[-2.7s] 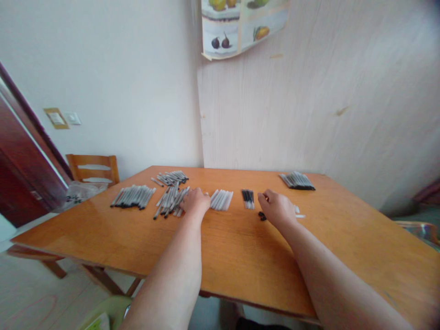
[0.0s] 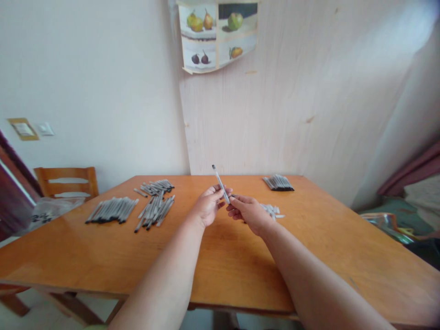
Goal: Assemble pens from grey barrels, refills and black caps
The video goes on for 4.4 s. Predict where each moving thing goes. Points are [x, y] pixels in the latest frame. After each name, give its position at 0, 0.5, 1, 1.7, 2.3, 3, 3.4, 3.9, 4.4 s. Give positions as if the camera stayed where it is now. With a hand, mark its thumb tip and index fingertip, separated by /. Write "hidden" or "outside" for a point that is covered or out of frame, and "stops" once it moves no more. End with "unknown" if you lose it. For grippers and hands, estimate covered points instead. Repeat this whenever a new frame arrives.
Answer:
grey pen barrel: [221, 183] [219, 187] [218, 189] [201, 183] [203, 186] [204, 187] [204, 187] [206, 188] [229, 199]
translucent pen cap: [228, 199] [227, 201] [229, 201] [243, 193] [272, 203] hidden hidden hidden hidden
black pen tip: [214, 167] [210, 173] [208, 177] [189, 175] [193, 176] [194, 177] [194, 177] [199, 177] [240, 191]
left hand: [225, 192]/[225, 189] [223, 191]/[226, 191] [224, 191]/[225, 193] [209, 185]/[209, 189] [211, 189]/[211, 192] [212, 190]/[211, 193] [212, 190]/[211, 193] [215, 191]/[214, 195] [231, 205]/[230, 203]
right hand: [230, 199]/[230, 206] [230, 203]/[230, 208] [229, 203]/[232, 210] [246, 196]/[247, 199] [272, 204]/[273, 209] [266, 211]/[264, 209] [267, 213]/[267, 211] [263, 204]/[262, 206] [247, 192]/[245, 201]

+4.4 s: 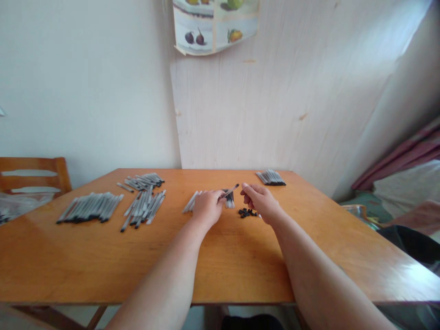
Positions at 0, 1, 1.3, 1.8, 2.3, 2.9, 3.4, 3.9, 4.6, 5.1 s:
grey pen barrel: [225, 193] [217, 187] [216, 187] [216, 187] [215, 187] [215, 188] [216, 188] [215, 189] [214, 189] [211, 189]
black pen tip: [237, 185] [234, 192] [233, 193] [233, 193] [232, 193] [233, 193] [234, 194] [232, 196] [231, 197] [244, 194]
left hand: [227, 200]/[226, 198] [226, 187]/[226, 189] [226, 187]/[227, 190] [226, 188]/[226, 191] [225, 186]/[224, 191] [225, 187]/[224, 191] [225, 187]/[224, 192] [225, 187]/[225, 191] [223, 186]/[223, 191] [219, 187]/[220, 191]
right hand: [245, 186]/[242, 196] [237, 191]/[234, 202] [235, 191]/[234, 201] [235, 192]/[235, 201] [234, 192]/[234, 198] [235, 192]/[234, 201] [236, 192]/[233, 203] [235, 193]/[233, 204] [232, 199]/[236, 200] [245, 196]/[246, 196]

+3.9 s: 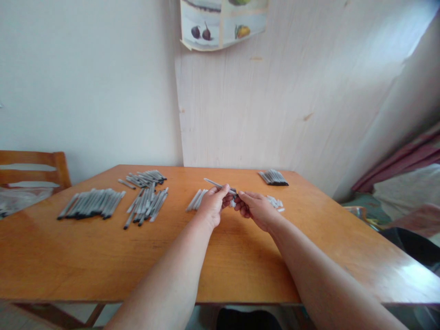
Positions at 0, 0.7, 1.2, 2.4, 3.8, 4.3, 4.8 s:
grey pen barrel: [220, 187] [217, 188] [215, 187] [217, 187] [187, 181] stops
black pen tip: [237, 194] [237, 196] [248, 193] hidden hidden hidden hidden
left hand: [230, 185]/[229, 190] [228, 185]/[228, 190] [224, 185]/[224, 189] [227, 185]/[227, 189] [199, 178]/[193, 180] [199, 180]/[194, 180] [198, 182]/[196, 181]
right hand: [240, 192]/[238, 203] [237, 198]/[241, 199] [250, 195]/[251, 196] [241, 196]/[242, 202] [249, 199]/[251, 202] [242, 201]/[244, 206] [243, 205]/[242, 208]

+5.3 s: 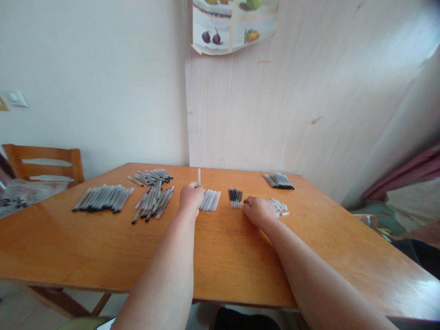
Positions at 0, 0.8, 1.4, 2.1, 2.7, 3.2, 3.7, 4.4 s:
grey pen barrel: [199, 181] [202, 195] [195, 200] stops
left hand: [203, 188]/[205, 187] [198, 199]/[198, 201] [194, 192]/[195, 192] [179, 192]/[180, 189] [180, 200]/[180, 196] [187, 203]/[192, 202] [185, 202]/[187, 199] [155, 202]/[157, 202]
right hand: [248, 204]/[246, 206] [249, 199]/[247, 203] [252, 195]/[251, 199] stops

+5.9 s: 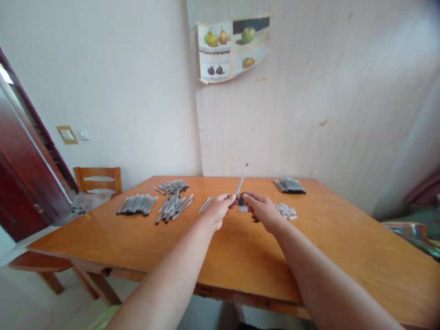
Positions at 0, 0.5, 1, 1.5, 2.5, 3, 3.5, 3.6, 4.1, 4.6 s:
grey pen barrel: [241, 182] [240, 194] [232, 191] [229, 190] [207, 186] [213, 185] [217, 187] [219, 188] [235, 198] [232, 189]
translucent pen cap: hidden [241, 209] [239, 204] [238, 201] [278, 189] [284, 204] hidden hidden hidden hidden
black pen tip: [247, 165] [235, 171] [223, 177] [219, 178] [199, 178] [210, 176] [215, 177] [220, 179] [247, 200] [244, 197]
right hand: [245, 197]/[240, 200] [241, 204]/[240, 211] [240, 205]/[238, 210] [238, 205]/[240, 211] [278, 191]/[280, 194] [285, 205]/[286, 207] [287, 208]/[285, 210] [285, 202]/[284, 205] [251, 194]/[250, 206] [246, 198]/[247, 207]

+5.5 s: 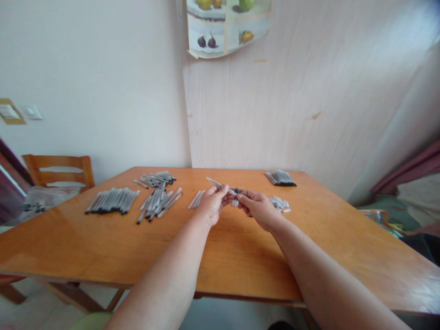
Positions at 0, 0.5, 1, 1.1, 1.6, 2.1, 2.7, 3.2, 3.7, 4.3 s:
black pen tip: [238, 194] [238, 195] [238, 196] [238, 195] [239, 195] [238, 197] [238, 197] [241, 198] [265, 199] hidden
right hand: [239, 196]/[241, 202] [239, 196]/[240, 203] [238, 198]/[240, 202] [239, 195]/[240, 202] [240, 194]/[240, 204] [240, 196]/[241, 204] [239, 198]/[242, 204] [242, 200]/[244, 199] [265, 203]/[266, 204] [267, 206]/[268, 209]

